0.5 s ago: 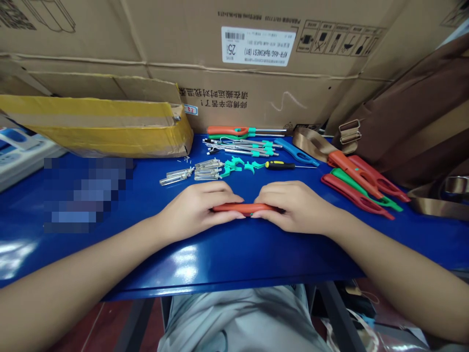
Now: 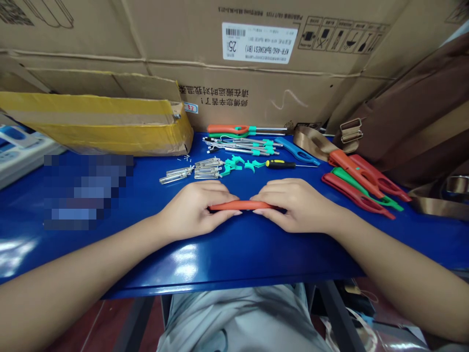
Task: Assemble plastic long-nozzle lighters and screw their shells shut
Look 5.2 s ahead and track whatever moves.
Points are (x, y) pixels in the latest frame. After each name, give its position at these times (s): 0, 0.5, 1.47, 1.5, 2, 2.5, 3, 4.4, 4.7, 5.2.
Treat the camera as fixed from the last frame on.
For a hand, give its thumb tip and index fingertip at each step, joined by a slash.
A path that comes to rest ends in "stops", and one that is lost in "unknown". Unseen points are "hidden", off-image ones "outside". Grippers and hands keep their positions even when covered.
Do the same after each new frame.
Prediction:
orange long-nozzle lighter: (242, 205) (239, 191) (221, 181) (221, 181) (230, 198) (231, 196) (235, 190) (247, 199) (248, 199) (245, 201)
black and yellow screwdriver: (280, 164) (280, 164) (280, 164) (280, 164) (280, 164) (280, 164) (280, 164) (278, 170) (293, 150) (226, 146)
teal nozzle collar: hidden hidden (284, 178) (284, 178) (261, 199) (263, 197) (270, 187) (280, 194) (280, 194) hidden
left hand: (240, 215)/(246, 209) (228, 199)/(231, 191) (222, 186)/(216, 188) (221, 186)/(216, 188) (232, 204)/(229, 205) (238, 205)/(231, 209) (236, 202)/(238, 187) (231, 208)/(234, 197) (226, 205)/(231, 196) (236, 211)/(237, 201)
right hand: (257, 213)/(253, 210) (264, 199)/(269, 201) (284, 181)/(284, 181) (283, 181)/(284, 181) (258, 203)/(258, 203) (260, 203)/(260, 201) (267, 191)/(268, 189) (280, 174)/(273, 169) (284, 160)/(287, 146) (228, 161)/(219, 146)

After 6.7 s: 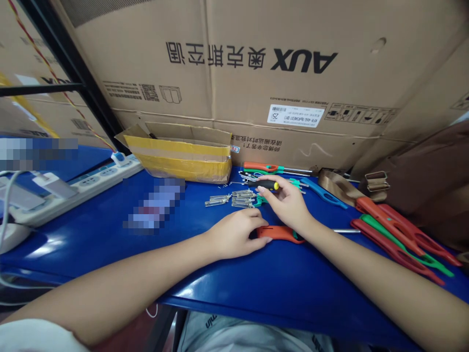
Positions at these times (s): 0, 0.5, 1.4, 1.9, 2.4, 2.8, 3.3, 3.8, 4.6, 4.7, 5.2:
orange long-nozzle lighter: (277, 233) (276, 232) (284, 235) (289, 233) (289, 234) (288, 233) (287, 234) (274, 233) (283, 236) stops
black and yellow screwdriver: (266, 184) (264, 188) (312, 183) (321, 196) (322, 197) (324, 202) (330, 207) (328, 207) (323, 217) (323, 217) (321, 221)
left hand: (270, 242)/(269, 233) (269, 240)/(270, 232) (272, 244)/(274, 233) (276, 230)/(276, 225) (275, 232)/(273, 232) (271, 234)/(270, 237) (276, 248)/(277, 226) (259, 249)/(263, 239) (280, 257)/(278, 237) stops
right hand: (258, 189)/(257, 180) (258, 192)/(255, 183) (313, 172)/(307, 181) (321, 184)/(314, 194) (322, 185)/(316, 195) (319, 194)/(314, 200) (327, 204)/(317, 204) (328, 203)/(317, 199) (315, 222)/(310, 206) (315, 221)/(310, 207) (310, 230)/(308, 214)

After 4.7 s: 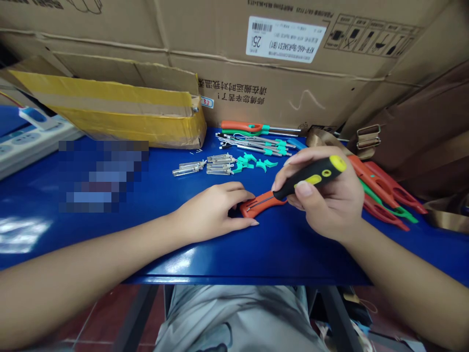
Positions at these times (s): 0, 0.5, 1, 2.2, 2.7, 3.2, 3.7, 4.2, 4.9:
black and yellow screwdriver: (309, 176) (306, 182) (302, 178) (279, 166) (288, 176) (291, 177) (286, 175) (292, 177) (286, 177)
right hand: (297, 183)/(293, 165) (290, 195)/(289, 174) (286, 189)/(286, 169) (274, 177)/(267, 127) (266, 190)/(269, 154) (273, 187)/(274, 143) (278, 186)/(266, 139) (274, 180)/(271, 150) (266, 186)/(265, 156)

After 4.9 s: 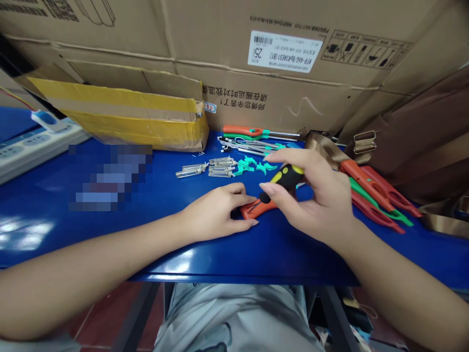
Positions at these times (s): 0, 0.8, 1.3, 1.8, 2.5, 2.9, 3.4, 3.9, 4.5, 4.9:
black and yellow screwdriver: (284, 180) (282, 183) (277, 179) (277, 180) (280, 177) (277, 181) (275, 176) (277, 182) (277, 183) (272, 187)
left hand: (255, 222)/(259, 207) (255, 222)/(254, 208) (255, 222)/(256, 210) (255, 221)/(257, 210) (255, 222)/(256, 210) (256, 221)/(258, 210) (255, 222)/(257, 211) (255, 221)/(258, 210) (253, 219)/(255, 212) (252, 217)/(249, 215)
right hand: (266, 187)/(265, 160) (264, 194)/(262, 158) (274, 189)/(263, 150) (274, 192)/(264, 151) (280, 187)/(266, 143) (278, 194)/(262, 152) (279, 183)/(265, 147) (270, 191)/(261, 159) (269, 192)/(257, 160) (262, 197)/(253, 173)

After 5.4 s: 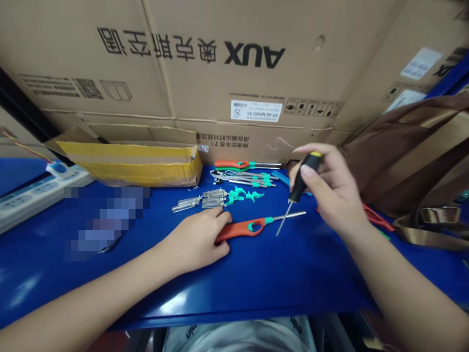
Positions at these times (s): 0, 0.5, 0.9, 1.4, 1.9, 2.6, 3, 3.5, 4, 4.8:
orange long-nozzle lighter: (240, 229) (232, 195) (244, 160) (238, 161) (237, 162) (237, 161) (237, 161) (236, 161) (237, 160) (233, 162)
black and yellow screwdriver: (305, 176) (284, 191) (274, 198) (270, 206) (269, 208) (268, 209) (268, 209) (268, 209) (268, 209) (310, 199)
teal nozzle collar: (269, 220) (261, 192) (267, 155) (255, 162) stops
left hand: (222, 241)/(229, 228) (237, 201)/(222, 205) (243, 165)/(236, 164) (235, 164)/(230, 161) (231, 164)/(230, 159) (231, 161)/(231, 156) (230, 162)/(228, 161) (229, 161)/(226, 161) (230, 165)/(227, 160) (243, 224)/(247, 222)
right hand: (302, 171)/(297, 154) (277, 193)/(276, 175) (270, 202)/(268, 185) (265, 210)/(261, 194) (263, 211)/(260, 196) (263, 213)/(259, 197) (263, 214)/(259, 197) (263, 214)/(259, 198) (263, 214)/(258, 199) (316, 204)/(312, 200)

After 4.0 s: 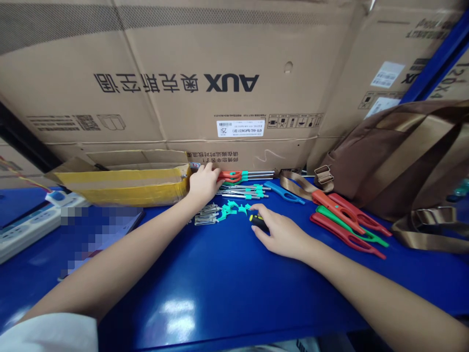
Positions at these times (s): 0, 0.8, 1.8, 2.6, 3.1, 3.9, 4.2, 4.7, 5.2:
black and yellow screwdriver: (259, 223) (303, 208) (298, 200) (272, 230) (275, 226) (286, 228) (279, 239) (270, 213) hidden
blue lighter shell half: (284, 192) (284, 192) (280, 190) (238, 243) (238, 251) (241, 261) (234, 272) (234, 273) (243, 268)
left hand: (222, 180)/(220, 176) (234, 241)/(239, 237) (234, 245)/(240, 246) (235, 248)/(239, 220) (234, 256)/(240, 219) (208, 258)/(226, 231) (217, 250)/(223, 235) (223, 288)/(226, 249) (229, 292)/(225, 270)
right hand: (255, 228)/(250, 213) (309, 214)/(305, 210) (297, 204)/(299, 200) (262, 240)/(261, 236) (260, 233)/(260, 235) (272, 248)/(279, 250) (264, 260)/(280, 258) (269, 218)/(263, 216) (272, 209)/(263, 205)

